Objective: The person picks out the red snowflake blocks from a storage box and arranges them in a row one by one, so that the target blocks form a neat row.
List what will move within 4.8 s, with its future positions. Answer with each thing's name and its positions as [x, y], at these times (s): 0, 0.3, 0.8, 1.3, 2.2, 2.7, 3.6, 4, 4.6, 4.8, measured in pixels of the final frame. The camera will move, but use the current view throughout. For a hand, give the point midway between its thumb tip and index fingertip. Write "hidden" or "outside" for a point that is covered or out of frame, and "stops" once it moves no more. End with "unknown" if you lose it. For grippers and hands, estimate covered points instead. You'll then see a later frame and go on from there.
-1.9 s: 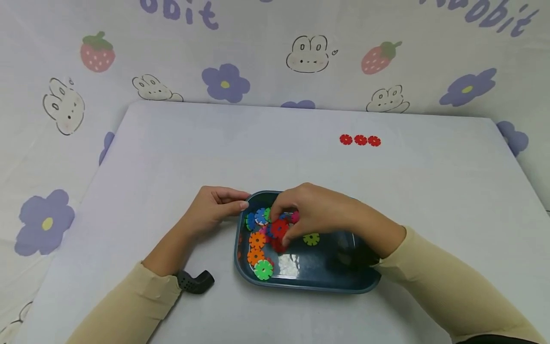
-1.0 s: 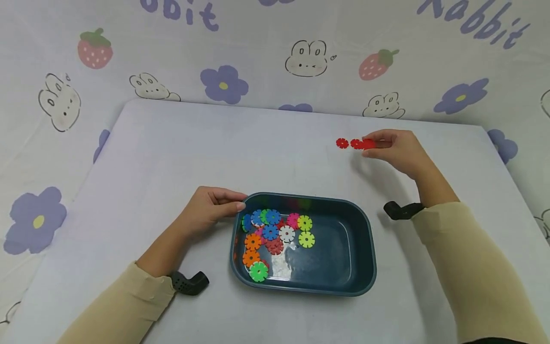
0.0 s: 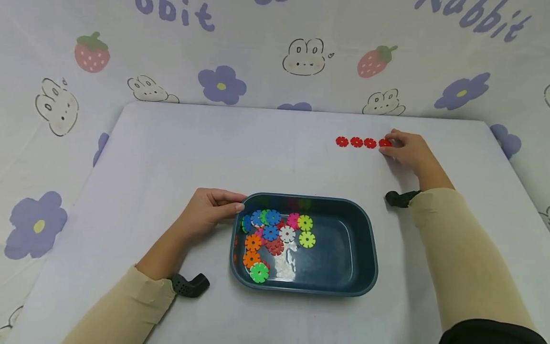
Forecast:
green snowflake block: [259, 272] [259, 272] [259, 272] [259, 272] [259, 272] [259, 272] [249, 245] [247, 244] [244, 239] [244, 239]

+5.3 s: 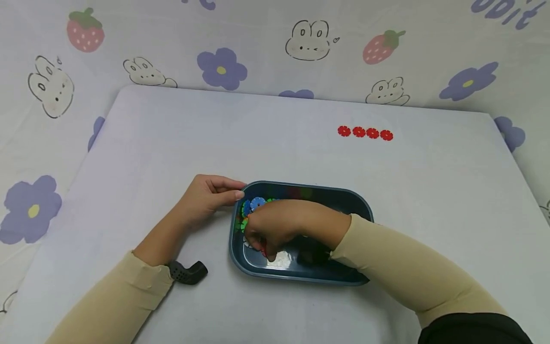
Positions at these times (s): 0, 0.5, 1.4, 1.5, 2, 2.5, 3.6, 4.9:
red snowflake block: [263, 251] [258, 248] [260, 243] [260, 243] [259, 243] [265, 217] [406, 137] hidden
right hand: [271, 250] [266, 247] [264, 249] [263, 248] [261, 245] [268, 218] [392, 137] unknown

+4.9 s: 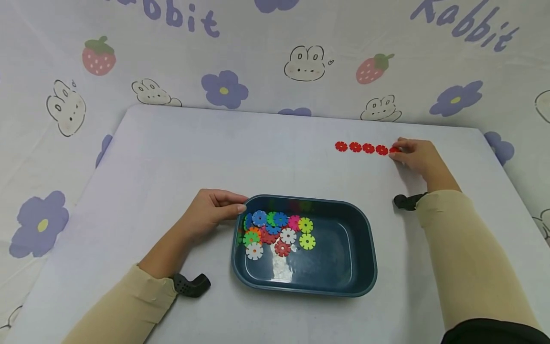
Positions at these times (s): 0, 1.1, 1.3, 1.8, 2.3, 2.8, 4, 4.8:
red snowflake block: [269, 237] [269, 237] [269, 237] [269, 237] [269, 237] [260, 234] [262, 209] [263, 216]

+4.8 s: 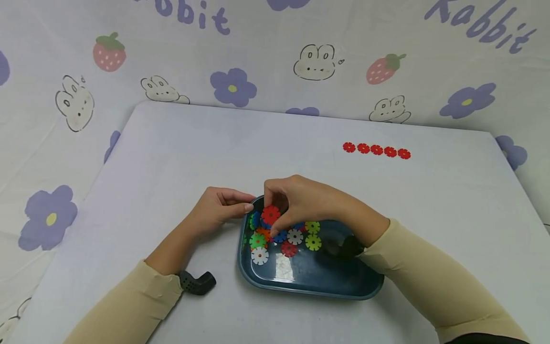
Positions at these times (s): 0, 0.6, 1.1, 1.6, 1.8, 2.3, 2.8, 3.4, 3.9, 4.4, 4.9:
red snowflake block: [271, 215] [291, 195] [330, 141] [343, 133] [339, 139] [331, 145] stops
right hand: [275, 217] [292, 198] [325, 147] [337, 137] [334, 142] [329, 148] [335, 141] [334, 144] [315, 125] [279, 197] [285, 224]

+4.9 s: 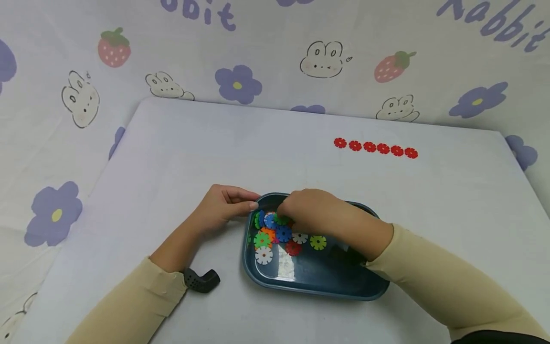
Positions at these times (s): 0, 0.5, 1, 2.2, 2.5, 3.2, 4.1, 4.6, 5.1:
red snowflake block: hidden hidden [276, 241] [270, 222] [272, 219] [288, 211] [419, 139] [427, 153] [426, 154]
right hand: [289, 223] [283, 227] [279, 237] [272, 222] [275, 219] [290, 212] [406, 138] [416, 153] [417, 156]

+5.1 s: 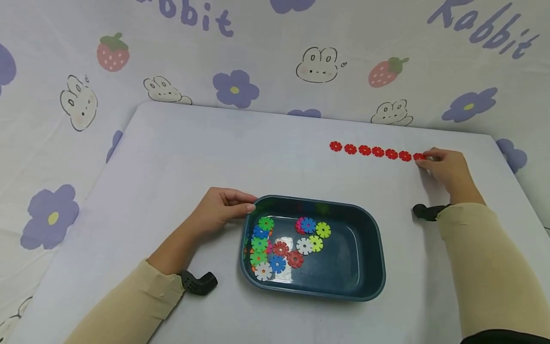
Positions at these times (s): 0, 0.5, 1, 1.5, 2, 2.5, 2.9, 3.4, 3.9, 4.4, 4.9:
red snowflake block: [280, 249] [280, 249] [280, 249] [280, 249] [280, 249] [278, 249] [275, 244] [272, 237] [270, 244] [272, 231] [306, 166]
right hand: [411, 159] [410, 160] [401, 141] [317, 159] [282, 245] [280, 247] [272, 240] [271, 236] [273, 245] [277, 233] [306, 173]

